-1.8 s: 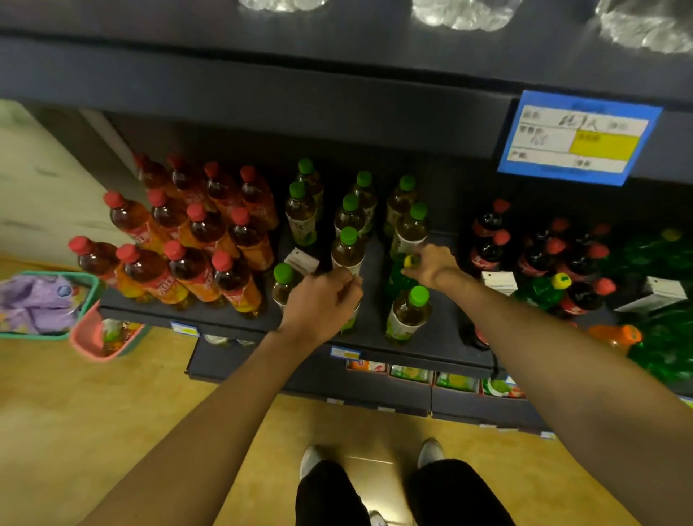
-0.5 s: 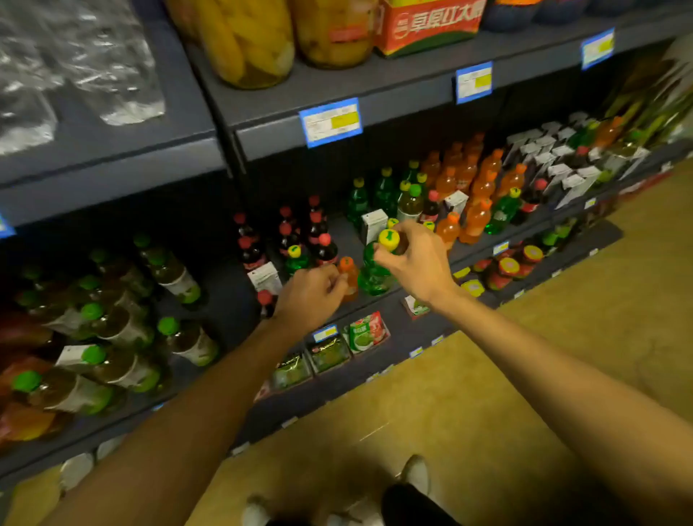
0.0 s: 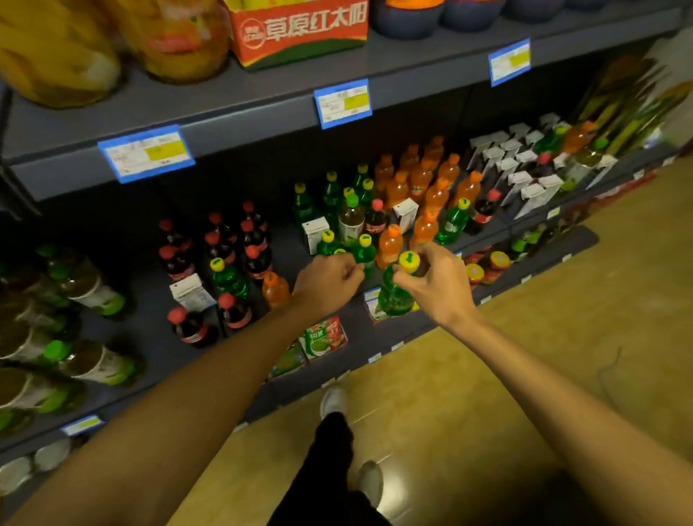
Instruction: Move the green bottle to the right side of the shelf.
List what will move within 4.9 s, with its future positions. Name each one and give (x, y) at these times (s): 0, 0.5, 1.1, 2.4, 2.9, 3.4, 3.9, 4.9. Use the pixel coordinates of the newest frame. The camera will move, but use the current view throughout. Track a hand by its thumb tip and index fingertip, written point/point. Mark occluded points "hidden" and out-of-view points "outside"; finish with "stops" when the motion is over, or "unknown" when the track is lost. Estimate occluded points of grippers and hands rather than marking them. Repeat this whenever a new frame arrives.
green soda bottle with yellow cap: (397, 287) (431, 245) (430, 215) (433, 199) (413, 186) (372, 200) (355, 230) hidden
green tea bottle with white label: (351, 220) (351, 220) (351, 220) (363, 213) (378, 204) (370, 233) (372, 279) (353, 310)
left hand: (360, 266)/(343, 283) (380, 229)/(366, 238) (373, 226)/(365, 237) (364, 196)/(348, 191) (387, 183)/(363, 175) (382, 204)/(353, 205) (384, 252)/(361, 254) (358, 276)/(336, 284)
right hand: (395, 269)/(408, 266) (427, 232)/(438, 227) (425, 204)/(432, 197) (425, 187)/(430, 182) (410, 166)/(412, 163) (368, 185)/(370, 182) (351, 225)/(359, 220) (338, 226)/(335, 228)

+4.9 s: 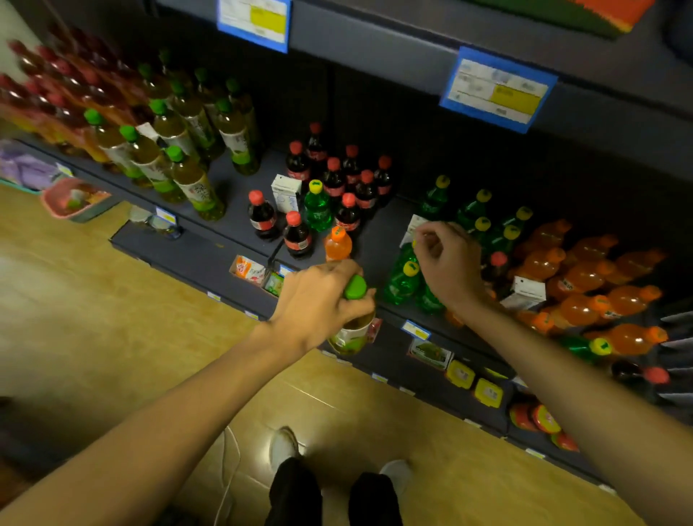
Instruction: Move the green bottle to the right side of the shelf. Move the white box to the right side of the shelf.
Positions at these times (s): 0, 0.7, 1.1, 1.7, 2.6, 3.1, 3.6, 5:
green tea bottle with white label: (352, 320) (62, 279) (40, 211) (43, 132) (117, 80) (194, 131) (218, 151) (218, 151)
left hand: (375, 294)/(358, 283) (78, 237)/(50, 237) (40, 169)/(27, 170) (38, 94)/(49, 98) (109, 48)/(119, 37) (189, 113)/(202, 105) (211, 135)/(225, 130) (37, 66)/(51, 72)
right hand: (420, 238)/(418, 237) (115, 169)/(122, 176) (89, 119)/(88, 122) (84, 60)/(78, 56) (126, 93)/(122, 87) (140, 91)/(140, 88) (177, 131)/(173, 128) (82, 73)/(87, 75)

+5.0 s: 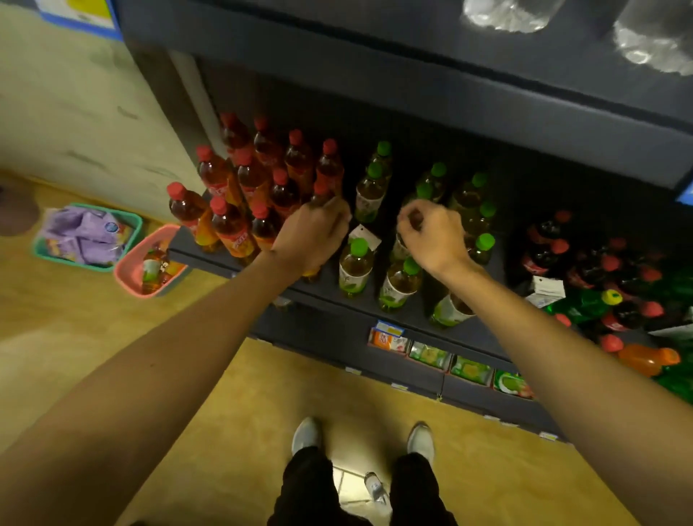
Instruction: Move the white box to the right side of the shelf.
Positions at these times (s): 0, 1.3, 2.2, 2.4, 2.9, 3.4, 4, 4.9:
small white drink carton: (364, 237) (370, 214) outside outside outside outside outside outside
left hand: (345, 215)/(347, 215) (329, 211)/(330, 209) (655, 396)/(645, 391) outside outside outside outside outside
right hand: (402, 217)/(400, 216) (376, 220)/(383, 208) outside outside outside outside outside outside

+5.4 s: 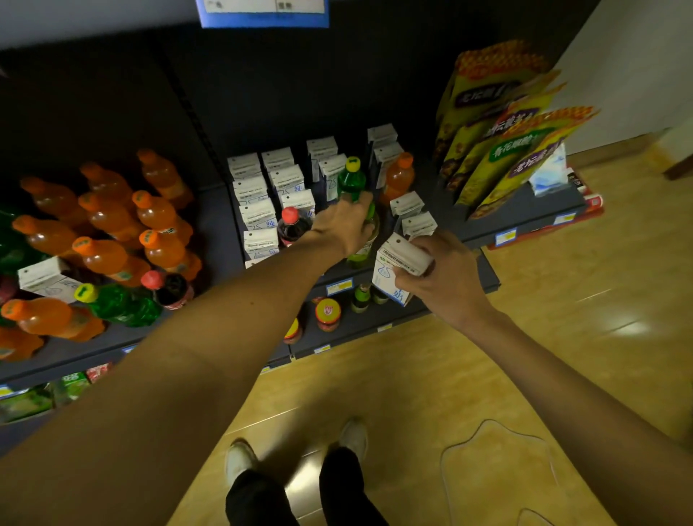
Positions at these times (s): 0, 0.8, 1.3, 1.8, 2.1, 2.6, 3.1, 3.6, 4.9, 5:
small white drink carton: (400, 267) (408, 252) (362, 246) (359, 246) (359, 241) (359, 241) (359, 241) hidden hidden hidden
green tea bottle with white label: (363, 236) (337, 300) (313, 316) (327, 322) (328, 321) (290, 347) (132, 434) outside outside outside
left hand: (370, 223)/(369, 195) (353, 283)/(340, 263) (322, 302)/(312, 283) (335, 305)/(327, 284) (336, 307)/(327, 284) (294, 327)/(279, 310) (79, 439)/(71, 413) outside unknown
right hand: (397, 275)/(410, 254) (408, 257)/(419, 231) (367, 256)/(366, 227) (366, 253)/(358, 224) (371, 248)/(363, 222) (307, 242)/(310, 236) (82, 312)/(100, 305) outside outside outside

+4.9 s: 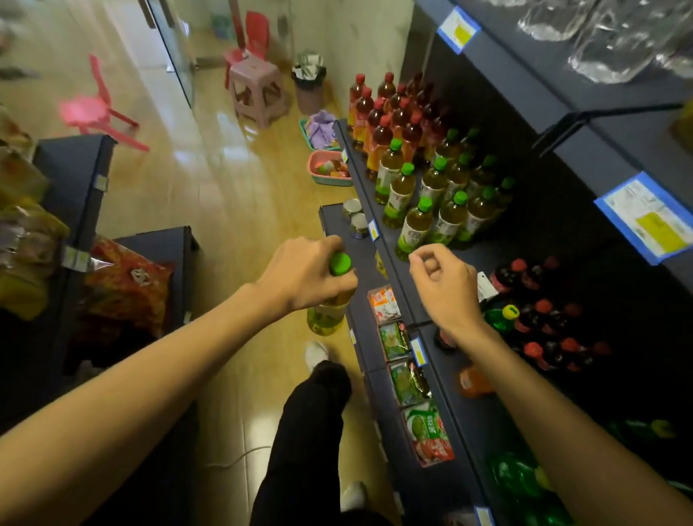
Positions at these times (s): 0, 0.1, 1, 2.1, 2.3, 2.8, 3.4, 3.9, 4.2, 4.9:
green tea bottle with white label: (330, 297) (329, 274) (308, 141) (416, 98) (420, 112) (420, 149) (417, 158) stops
left hand: (356, 270)/(340, 253) (351, 245)/(333, 232) (317, 112)/(313, 109) (419, 71)/(426, 65) (425, 90)/(438, 81) (421, 130)/(433, 129) (421, 140)/(433, 138) (418, 112)/(419, 118) (406, 116)/(396, 118) (418, 193)/(404, 186)
right hand: (414, 257)/(413, 266) (404, 231)/(403, 239) (363, 127)/(361, 131) (415, 124)/(415, 126) (414, 121)/(414, 123) (420, 118)/(419, 120) (422, 119)/(421, 122) (414, 117)/(414, 119) (411, 125)/(411, 128) (417, 215)/(414, 222)

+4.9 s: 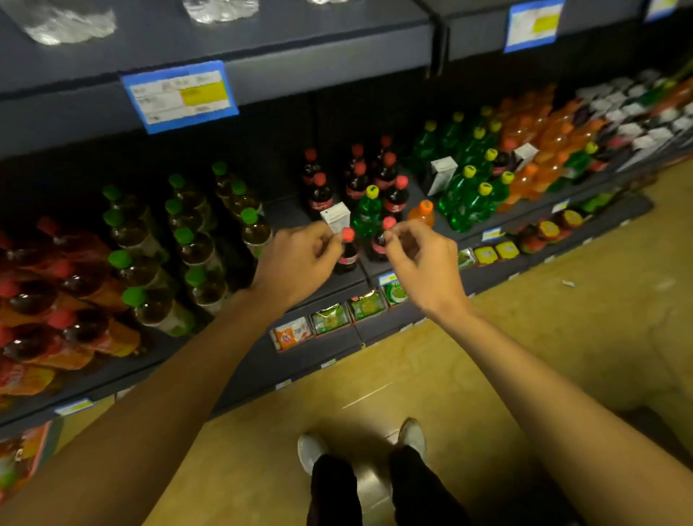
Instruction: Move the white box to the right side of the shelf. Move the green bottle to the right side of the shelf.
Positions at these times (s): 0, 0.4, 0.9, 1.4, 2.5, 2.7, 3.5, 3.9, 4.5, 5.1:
green soda bottle with yellow cap: (368, 212) (368, 212) (368, 212) (368, 212) (370, 206) (385, 188) (548, 182) (601, 164) (586, 136) (591, 143)
left hand: (339, 235)/(324, 253) (397, 254)/(387, 267) (377, 253)/(372, 262) (348, 239)/(343, 249) (357, 225)/(356, 232) (365, 219)/(361, 221) (517, 182)/(508, 193) (572, 171)/(558, 175) (537, 141)/(528, 136) (509, 154)/(508, 138)
right hand: (389, 232)/(389, 239) (498, 232)/(497, 236) (461, 211)/(458, 212) (404, 199)/(403, 191) (377, 193)/(373, 182) (396, 179)/(391, 163) (568, 153)/(575, 141) (626, 139)/(621, 130) (609, 110)/(603, 104) (615, 116)/(602, 111)

